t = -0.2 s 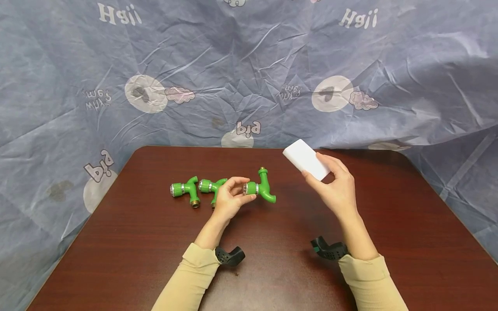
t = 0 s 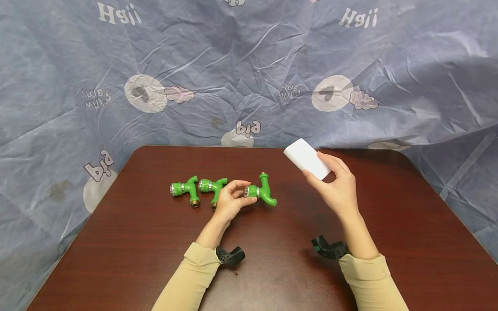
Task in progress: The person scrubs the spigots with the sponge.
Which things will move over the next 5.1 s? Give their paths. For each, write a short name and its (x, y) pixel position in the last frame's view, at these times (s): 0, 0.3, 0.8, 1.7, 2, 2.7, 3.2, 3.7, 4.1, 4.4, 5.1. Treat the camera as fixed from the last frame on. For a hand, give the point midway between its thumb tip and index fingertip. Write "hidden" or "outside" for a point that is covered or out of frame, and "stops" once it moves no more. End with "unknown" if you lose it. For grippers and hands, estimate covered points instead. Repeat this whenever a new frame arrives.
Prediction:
white sponge: (307, 160) (307, 160) (307, 160) (306, 160) (305, 160) (305, 161) (304, 162) (302, 162) (290, 167) (274, 174) (280, 171)
green spigot: (214, 187) (214, 187) (214, 187) (214, 187) (214, 187) (220, 189) (223, 191) (227, 185) (242, 179) (250, 180) (259, 185)
left hand: (258, 192) (257, 195) (253, 192) (215, 173) (211, 178) (214, 183) (219, 187) (223, 185) (234, 178) (242, 179) (253, 185)
right hand: (318, 164) (318, 163) (318, 164) (317, 164) (316, 164) (315, 165) (315, 165) (314, 166) (300, 171) (285, 180) (287, 179)

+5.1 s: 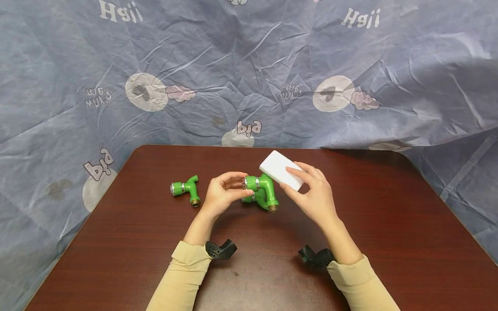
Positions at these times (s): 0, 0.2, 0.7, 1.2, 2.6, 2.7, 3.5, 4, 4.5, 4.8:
green spigot: (263, 185) (261, 186) (254, 179) (248, 172) (260, 188) (260, 188) (259, 190) (259, 190) (256, 189) (254, 189)
left hand: (254, 185) (253, 184) (247, 178) (240, 175) (256, 185) stops

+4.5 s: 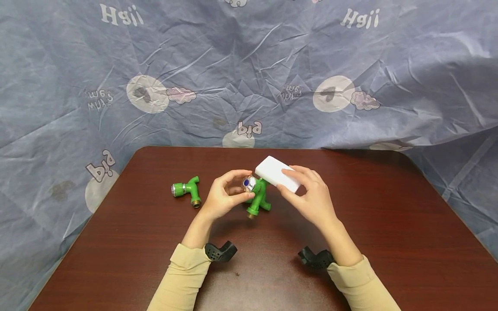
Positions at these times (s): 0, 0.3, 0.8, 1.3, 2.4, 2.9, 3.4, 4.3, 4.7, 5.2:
white sponge: (278, 175) (274, 174) (269, 180) (271, 179) (275, 177) (276, 179) (276, 179) (275, 175) (279, 172) (276, 175)
green spigot: (256, 189) (254, 189) (250, 193) (248, 193) (252, 187) (255, 187) (256, 187) (250, 182) stops
left hand: (258, 186) (257, 185) (257, 185) (256, 183) (252, 178) (253, 182) (254, 184) (253, 180) (253, 181) (248, 178)

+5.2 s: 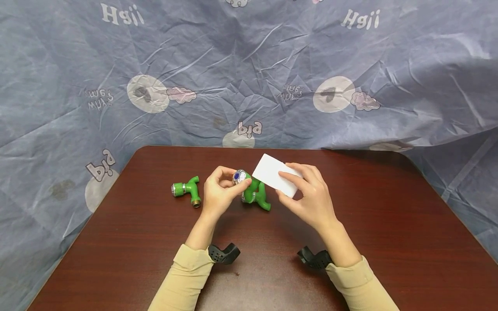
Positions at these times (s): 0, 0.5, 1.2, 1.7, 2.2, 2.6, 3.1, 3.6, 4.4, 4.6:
white sponge: (276, 175) (281, 170) (278, 172) (275, 176) (275, 174) (274, 178) (278, 180) (279, 178) (283, 174) (286, 179)
green spigot: (248, 181) (253, 183) (257, 184) (256, 182) (257, 183) (254, 182) (251, 173) stops

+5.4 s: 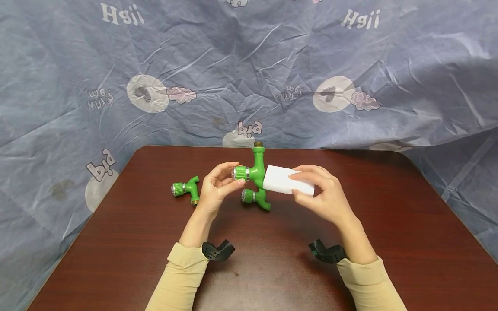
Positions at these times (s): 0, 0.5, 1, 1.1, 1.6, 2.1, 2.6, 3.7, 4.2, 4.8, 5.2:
white sponge: (289, 181) (285, 178) (282, 181) (283, 179) (282, 176) (272, 180) (272, 180) (279, 177) (280, 178) (279, 180) (275, 182)
green spigot: (254, 172) (255, 174) (253, 175) (254, 175) (252, 181) (250, 190) (250, 189) (250, 186) (252, 184) (244, 175) (242, 176)
left hand: (247, 174) (248, 174) (248, 173) (249, 174) (256, 178) (260, 184) (259, 182) (256, 179) (254, 177) (246, 173) (245, 170)
right hand: (299, 185) (296, 184) (293, 185) (293, 185) (294, 183) (283, 188) (285, 186) (290, 184) (291, 184) (290, 185) (286, 188)

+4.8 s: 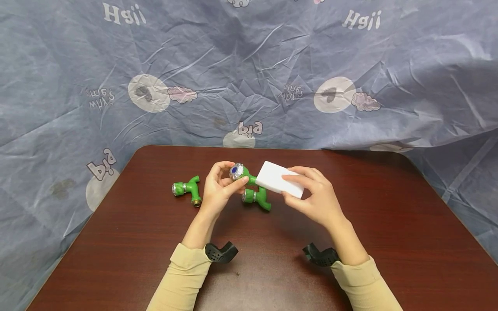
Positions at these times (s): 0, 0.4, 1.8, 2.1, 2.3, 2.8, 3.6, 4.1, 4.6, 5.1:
white sponge: (280, 180) (276, 182) (291, 172) (291, 172) (290, 173) (289, 173) (289, 174) (288, 175) hidden hidden
green spigot: (245, 175) (243, 176) (233, 195) stops
left hand: (247, 173) (246, 170) (232, 196) (232, 193) (232, 190) (229, 182) (196, 172) (188, 179) (186, 187) (189, 181)
right hand: (291, 185) (287, 188) (302, 179) stops

